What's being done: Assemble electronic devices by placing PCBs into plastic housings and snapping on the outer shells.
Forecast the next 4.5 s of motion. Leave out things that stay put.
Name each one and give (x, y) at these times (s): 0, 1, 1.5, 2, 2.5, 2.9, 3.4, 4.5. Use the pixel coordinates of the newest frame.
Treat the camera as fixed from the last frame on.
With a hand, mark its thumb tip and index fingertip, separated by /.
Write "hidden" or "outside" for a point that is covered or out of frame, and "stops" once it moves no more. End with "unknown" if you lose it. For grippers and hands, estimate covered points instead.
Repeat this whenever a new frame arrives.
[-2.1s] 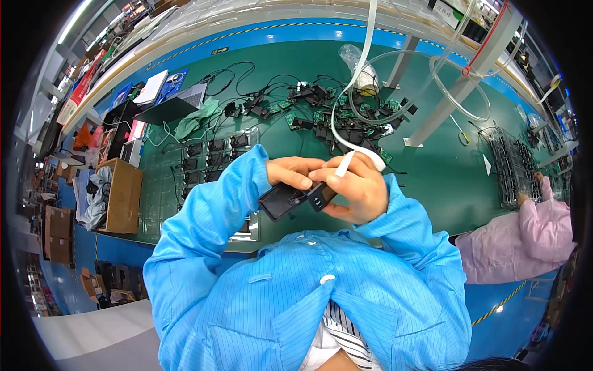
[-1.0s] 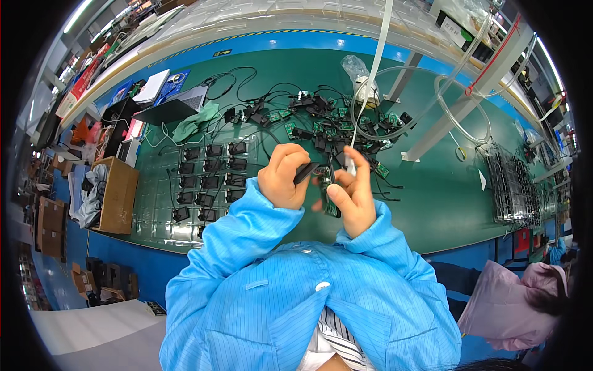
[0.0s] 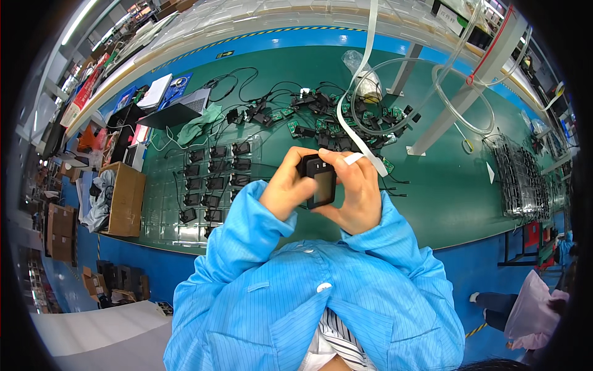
black display unit with circuit board and cable: (318, 181) (321, 202) (301, 203) (305, 201) (291, 200) (251, 220) (239, 232) (299, 221)
long white tape strip: (354, 82) (338, 103) (367, 118) (351, 117) (345, 115) (316, 132) (339, 126) (356, 134)
left hand: (316, 176)/(315, 157) (328, 211)/(335, 187) (310, 198)/(312, 185) (314, 197)/(314, 181) (307, 196)/(303, 180) (257, 210)/(257, 203) (245, 215)/(242, 206) (299, 207)/(310, 204)
right hand: (322, 209)/(327, 155) (331, 191)/(353, 136) (343, 190)/(349, 151) (325, 194)/(323, 158) (328, 186)/(325, 153) (320, 161)/(318, 136) (330, 162)/(326, 151) (313, 213)/(311, 206)

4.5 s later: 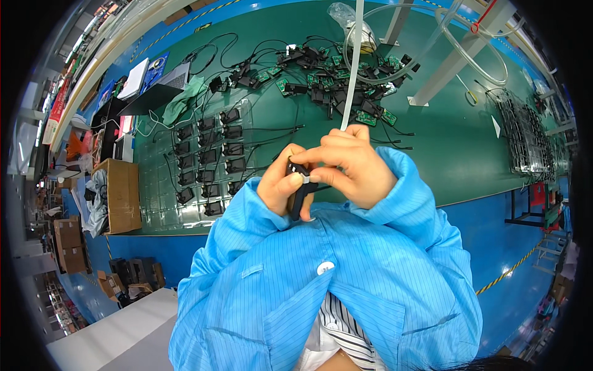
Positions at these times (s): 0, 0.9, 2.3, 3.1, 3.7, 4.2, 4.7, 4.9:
black display unit with circuit board and cable: (298, 188) (318, 179) (310, 202) (309, 201) (295, 184) (305, 201) (318, 200) (227, 173)
long white tape strip: (353, 82) (380, 98) (357, 63) (336, 75) (350, 70) (355, 77) (342, 72) (361, 26)
left hand: (297, 172)/(309, 167) (295, 157)/(324, 164) (314, 222)/(304, 166) (327, 212)/(341, 165) (282, 182)/(303, 126) (301, 208)/(304, 179) (334, 203)/(345, 170) (237, 170)/(253, 150)
right hand: (314, 177)/(310, 170) (343, 174)/(349, 169) (322, 224)/(363, 103) (350, 173)/(325, 126) (315, 174)/(329, 108) (321, 186)/(326, 123) (320, 176)/(319, 121) (342, 147)/(344, 108)

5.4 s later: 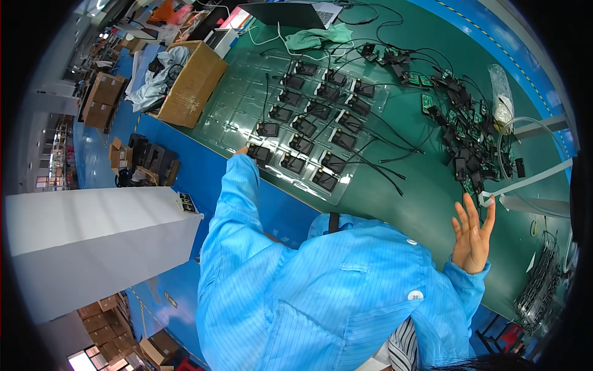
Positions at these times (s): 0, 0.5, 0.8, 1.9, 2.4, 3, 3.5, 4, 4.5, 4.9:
black display unit with circuit board and cable: (258, 154) (272, 135) (264, 147) stops
black display unit with circuit board and cable: (431, 109) (431, 109) (431, 109) (443, 168) (444, 258) (451, 228) (462, 218) (464, 232) (462, 231) (460, 221)
long white tape strip: (531, 179) (528, 181) (544, 176) (538, 152) (524, 177) (535, 178) (549, 180) (548, 194) (549, 190) (542, 187)
left hand: (251, 152)/(254, 151) (262, 127)/(262, 126) (261, 109)/(257, 104) (436, 164)/(449, 156) (440, 259)/(445, 266) (445, 228)/(450, 225) (454, 226)/(465, 205) (467, 222)/(479, 217) (471, 222)/(477, 204) (467, 232)/(473, 212)
right hand: (475, 227)/(488, 197) (470, 224)/(485, 195) (474, 224)/(489, 198) (487, 205)/(487, 185) (488, 219)/(464, 199) (463, 249)/(488, 222) (461, 236)/(502, 220) (449, 245)/(498, 271) (444, 245)/(498, 241) (443, 238)/(491, 226)

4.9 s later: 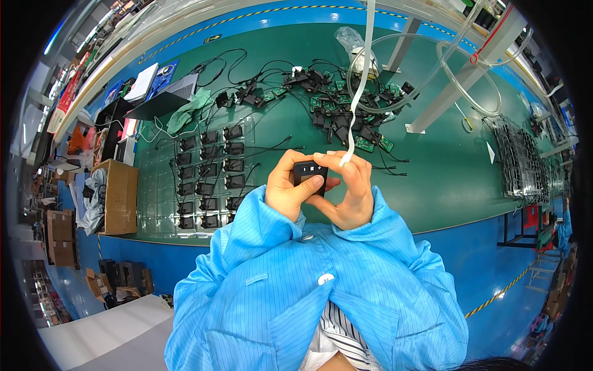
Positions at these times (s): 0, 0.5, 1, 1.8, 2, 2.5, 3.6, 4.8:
black display unit with circuit board and cable: (309, 178) (301, 190) (303, 192) (297, 193) (297, 195) (308, 227) (296, 190) (300, 210)
long white tape strip: (363, 82) (369, 96) (360, 98) (371, 106) (369, 107) (355, 113) (359, 116) (352, 119)
left hand: (320, 181)/(314, 162) (311, 187)/(307, 171) (313, 189)/(310, 173) (308, 183)/(306, 174) (305, 183)/(304, 178) (296, 208)/(319, 211) (291, 171)/(303, 174) (298, 193)/(309, 193)
right hand: (309, 202)/(321, 158) (334, 187)/(325, 157) (324, 181)/(326, 142) (329, 182)/(328, 170) (326, 187)/(325, 174) (314, 212)/(305, 202) (408, 158)/(398, 146) (330, 194)/(333, 196)

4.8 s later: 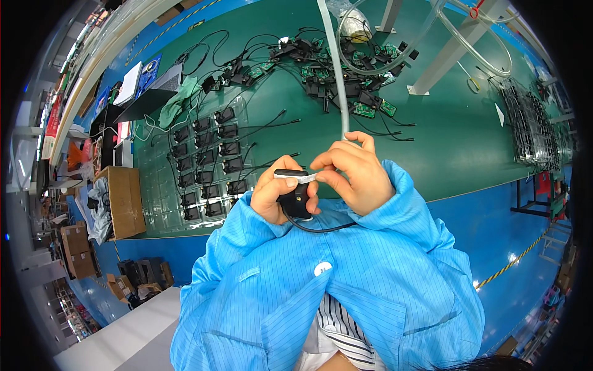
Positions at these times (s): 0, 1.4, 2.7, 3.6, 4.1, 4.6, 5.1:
black display unit with circuit board and cable: (294, 193) (327, 223) (169, 146) (164, 144) stops
black display unit with circuit board and cable: (246, 77) (246, 77) (246, 77) (246, 77) (262, 89) (254, 106) (236, 149)
long white tape strip: (340, 85) (299, 81) (334, 44) (428, 21) (380, 12) outside (546, 88)
left hand: (288, 176)/(301, 174) (335, 213)/(348, 193) (160, 152)/(161, 155) (248, 82)/(255, 68) (269, 89)/(263, 88) (252, 118)/(244, 96) (238, 153)/(223, 124)
right hand: (324, 173)/(327, 176) (329, 197)/(290, 147) (302, 128)/(312, 105) (343, 130)/(343, 109) (364, 150)/(369, 119) (558, 211)/(485, 8) unknown

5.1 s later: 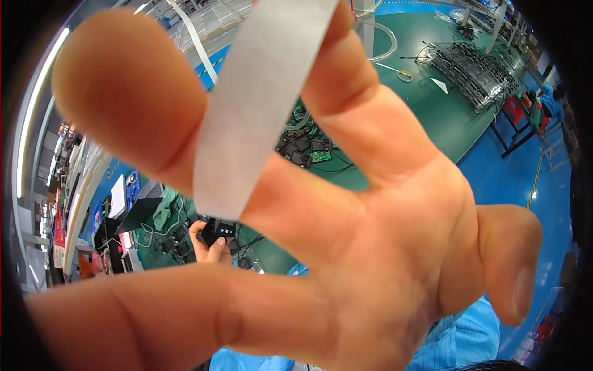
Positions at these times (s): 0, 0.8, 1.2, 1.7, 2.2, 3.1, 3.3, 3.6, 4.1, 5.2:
black display unit with circuit board and cable: (219, 231) (206, 234) (232, 244) (241, 258) (243, 227) (243, 246) (243, 236) (241, 233) (240, 244) (247, 246)
long white tape strip: (255, 102) (217, 97) (228, 109) (257, 100) (219, 91) (225, 120) (224, 115) (233, 114) (250, 131) (249, 140)
left hand: (225, 234)/(205, 215) (215, 248)/(196, 222) (242, 246)/(229, 238) (259, 241)/(240, 235) (258, 225)/(241, 217) (258, 235)/(249, 218) (264, 231)/(255, 210) (263, 221)/(255, 206) (260, 235)/(255, 219) (263, 234)/(257, 220)
right hand: (449, 197)/(321, 36) (287, 189)/(286, 120) (268, 186)/(244, 199) (267, 236)/(239, 215) (278, 226)/(257, 174) (277, 265)/(254, 226) (272, 259)/(259, 205) (264, 251)/(252, 204) (289, 221)/(279, 219) (267, 228)/(253, 197)

